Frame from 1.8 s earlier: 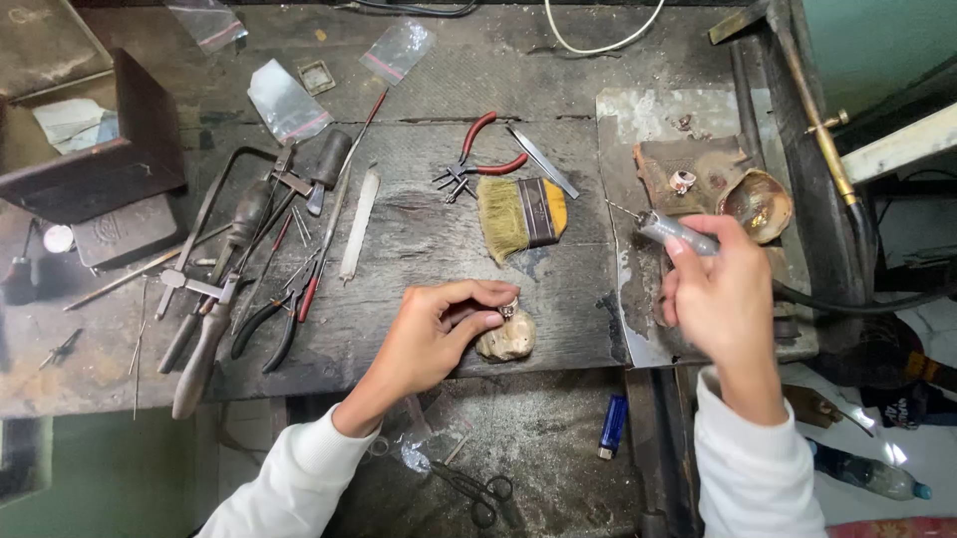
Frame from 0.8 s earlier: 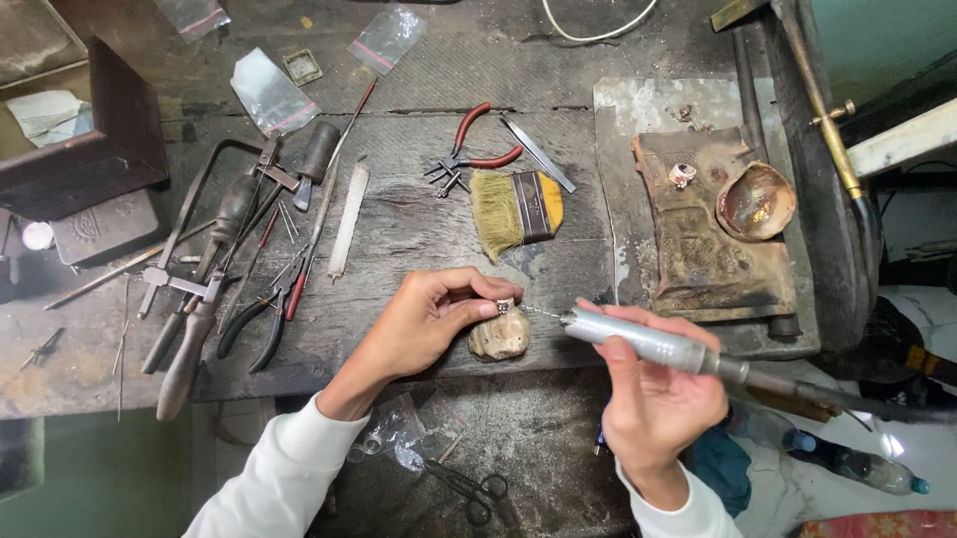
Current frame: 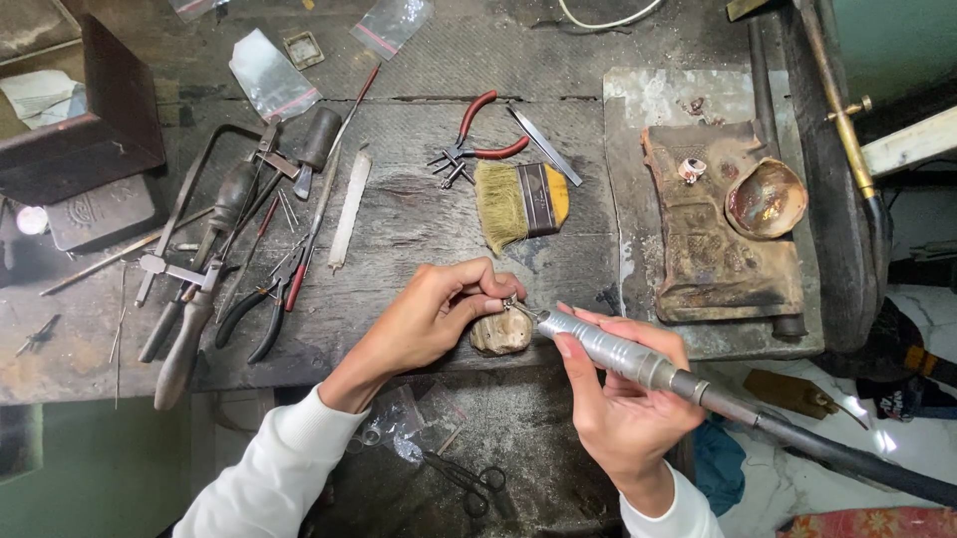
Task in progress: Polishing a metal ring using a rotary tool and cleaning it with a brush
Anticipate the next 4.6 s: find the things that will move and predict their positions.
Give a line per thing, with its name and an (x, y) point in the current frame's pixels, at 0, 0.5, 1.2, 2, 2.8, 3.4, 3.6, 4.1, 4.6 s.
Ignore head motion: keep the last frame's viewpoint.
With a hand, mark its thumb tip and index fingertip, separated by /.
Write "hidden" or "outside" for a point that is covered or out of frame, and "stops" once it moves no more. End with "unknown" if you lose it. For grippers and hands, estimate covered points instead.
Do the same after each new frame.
silver rotary tool handpiece: (621, 356) (617, 357) (630, 352) (657, 334) (642, 322) (638, 322) (640, 323) (643, 353) (629, 354)
silver metal ring: (508, 302) (509, 303) (509, 302) (504, 295) (493, 285) (489, 286) (496, 290) (507, 300) (511, 303)
left hand: (500, 299)/(488, 306) (501, 300)/(486, 307) (500, 303)/(488, 310) (498, 300)/(499, 293) (480, 274)/(488, 282) (479, 270)/(489, 282) (494, 290)/(505, 283) (501, 307)/(510, 293) (502, 307)/(495, 309)
right hand: (563, 340)/(605, 330) (556, 339)/(593, 325) (575, 337)/(612, 323) (637, 328)/(666, 320) (624, 315)/(654, 314) (623, 315)/(652, 312) (624, 318)/(656, 311) (628, 347)/(674, 338) (599, 338)/(655, 342)

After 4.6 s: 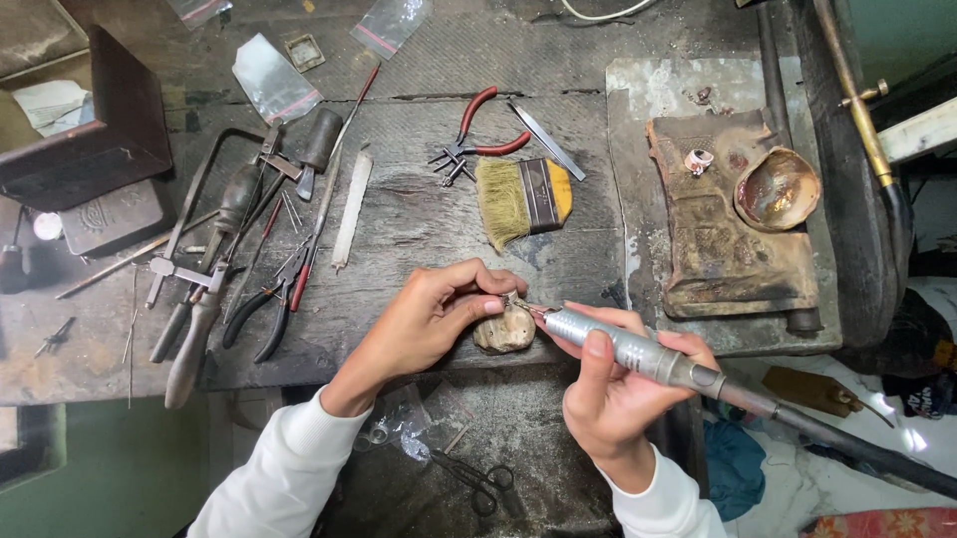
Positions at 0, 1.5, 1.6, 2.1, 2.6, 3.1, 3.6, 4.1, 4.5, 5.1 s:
silver rotary tool handpiece: (628, 350) (624, 353) (625, 353) (616, 346) (619, 346) (617, 351) (672, 362) (625, 366) (618, 367) (610, 365)
right hand: (598, 334)/(655, 337) (590, 338)/(648, 343) (590, 336)/(648, 341) (567, 326)/(597, 317) (567, 323)/(587, 311) (557, 328)/(574, 313) (625, 347)/(679, 335) (579, 354)/(634, 355) (563, 347)/(618, 343) (551, 341)/(588, 332)

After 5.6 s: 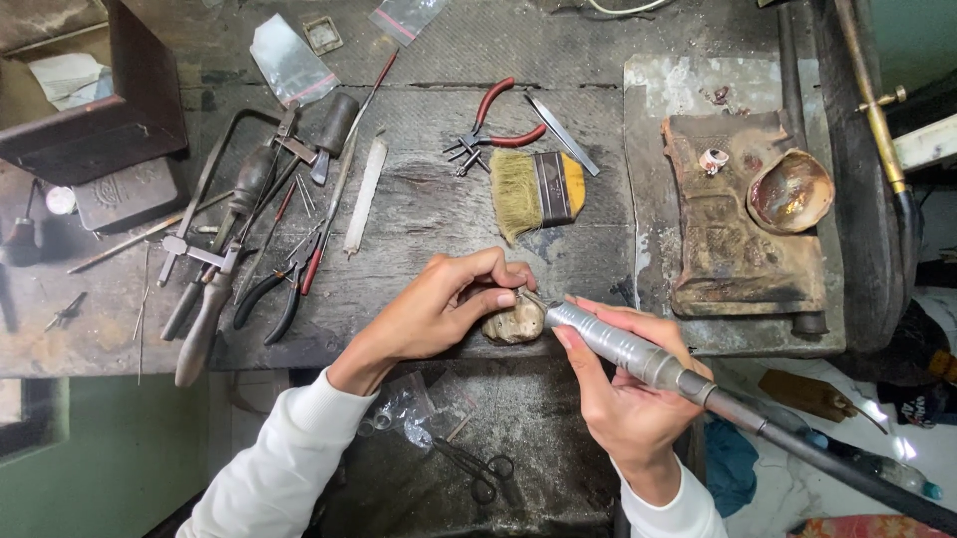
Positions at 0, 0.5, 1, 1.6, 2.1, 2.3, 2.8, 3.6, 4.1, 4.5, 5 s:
silver rotary tool handpiece: (625, 350) (684, 351) (679, 355) (677, 367) (664, 370) (661, 373) (660, 385) (668, 366) (655, 356) (643, 355) (637, 352)
silver metal ring: (519, 291) (517, 289) (515, 286) (470, 294) (470, 294) (470, 294) (470, 294) (514, 289) (525, 296) stops
white wax candle stick: (365, 194) (365, 194) (365, 194) (365, 194) (364, 198) (457, 266) (516, 328) (324, 214) stops
left hand: (515, 294)/(498, 299) (507, 289)/(504, 294) (507, 289)/(503, 292) (470, 314)/(482, 275) (371, 221)/(353, 206) (447, 300)/(450, 278) (504, 358)/(509, 343) (512, 304)/(521, 276) (521, 305)/(522, 298) stops
right hand: (565, 326)/(599, 315) (635, 331)/(701, 330) (629, 342)/(696, 338) (631, 353)/(690, 353) (616, 360)/(683, 360) (613, 364)/(677, 362) (616, 380)/(679, 372) (632, 355)/(684, 353) (617, 341)/(675, 344) (604, 340)/(659, 342) (580, 334)/(622, 322)

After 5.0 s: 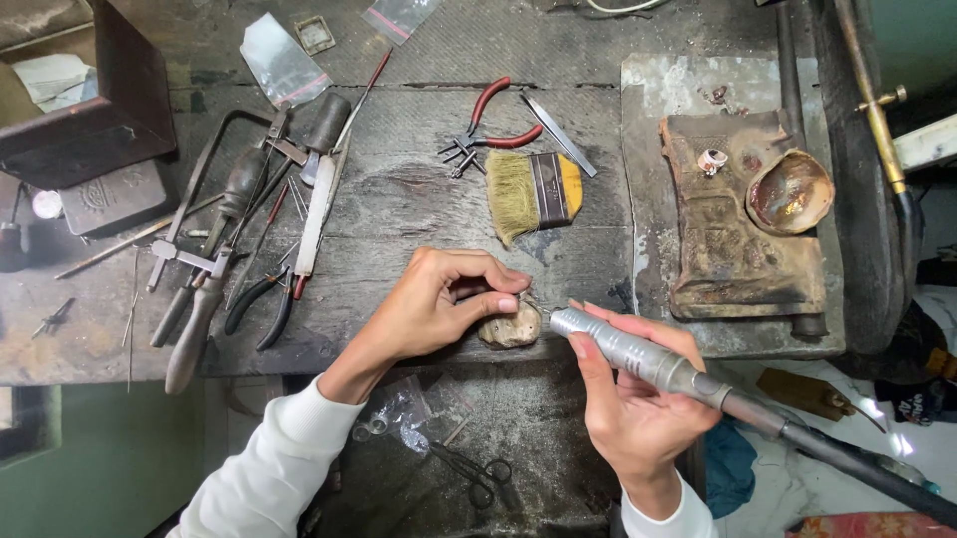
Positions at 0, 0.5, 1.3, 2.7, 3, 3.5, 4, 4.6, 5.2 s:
silver rotary tool handpiece: (634, 354) (640, 348) (632, 356) (628, 366) (629, 368) (661, 372) (683, 376) (672, 372) (667, 368)
silver metal ring: (523, 296) (524, 296) (523, 296) (522, 295) (522, 295) (522, 293) (516, 288) (493, 269) (492, 270)
left hand: (519, 302)/(514, 302) (521, 306)/(515, 303) (520, 307)/(516, 302) (519, 305)/(519, 298) (519, 303)/(519, 299) (516, 303)/(521, 296) (509, 294)/(517, 275) (482, 256)/(483, 261) (482, 255)/(483, 265)
right hand: (576, 337)/(619, 324) (578, 330)/(613, 317) (560, 331)/(594, 315) (574, 348)/(620, 341) (571, 351)/(617, 341) (608, 355)/(658, 346) (634, 353)/(682, 347) (629, 350)/(673, 347) (622, 349)/(669, 344)

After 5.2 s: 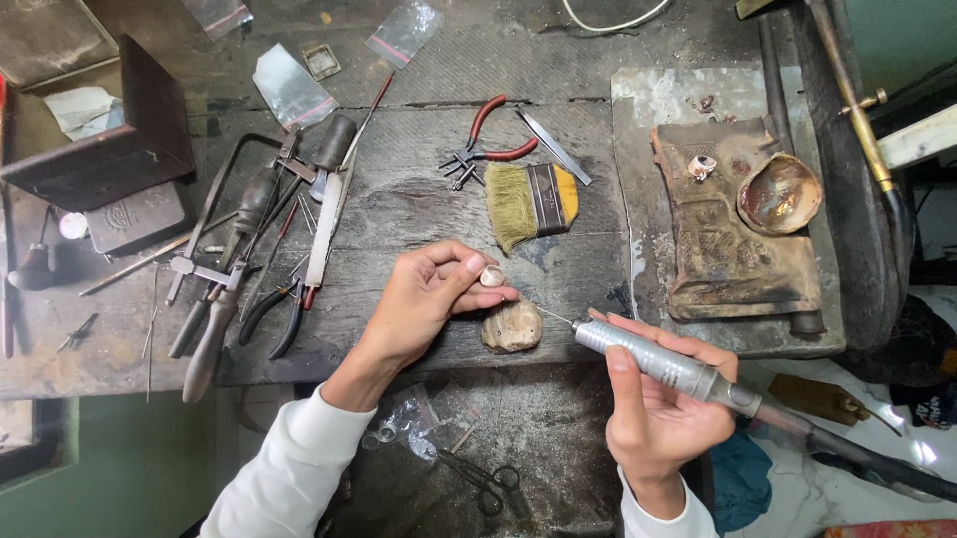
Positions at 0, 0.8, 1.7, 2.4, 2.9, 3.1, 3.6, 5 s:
silver rotary tool handpiece: (661, 365) (654, 358) (632, 353) (623, 352) (625, 350) (626, 352) (681, 361) (679, 354)
silver metal ring: (492, 276) (512, 294) (519, 300) (519, 300) (521, 301) (522, 300) (517, 300) (492, 276)
left hand: (482, 262)/(483, 272) (513, 309)/(523, 280) (515, 312)/(516, 303) (517, 311)/(515, 304) (516, 310)/(515, 305) (517, 311)/(516, 306) (512, 310)/(516, 303) (482, 261)/(487, 263)
right hand: (617, 347)/(662, 341) (608, 346)/(660, 339) (585, 339)/(641, 336) (563, 332)/(608, 324) (563, 330)/(606, 321) (563, 330)/(601, 321) (622, 337)/(683, 333) (631, 337)/(710, 337)

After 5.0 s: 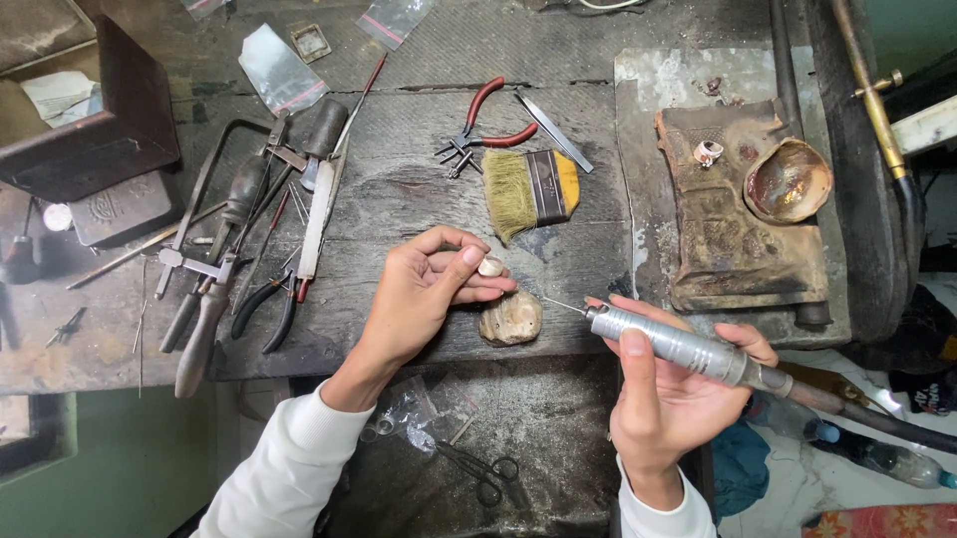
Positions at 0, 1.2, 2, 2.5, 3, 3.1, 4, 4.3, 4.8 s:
silver rotary tool handpiece: (682, 348) (678, 347) (671, 344) (635, 349) (626, 352) (620, 349) (617, 349) (631, 351) (665, 354)
silver metal ring: (489, 267) (508, 282) (501, 282) (515, 291) stops
left hand: (479, 252)/(484, 254) (505, 300)/(505, 261) (506, 302)/(495, 264) (505, 299)/(513, 287) (512, 298)/(506, 299) (513, 297)/(506, 300) (512, 298)/(505, 301) (515, 302)/(509, 298) (507, 298)/(510, 289)
right hand: (632, 331)/(714, 331) (628, 333)/(709, 330) (624, 332)/(703, 329) (594, 338)/(652, 335) (573, 332)/(623, 328) (562, 332)/(608, 318) (557, 325)/(594, 316) (572, 328)/(615, 316) (613, 335)/(681, 335)

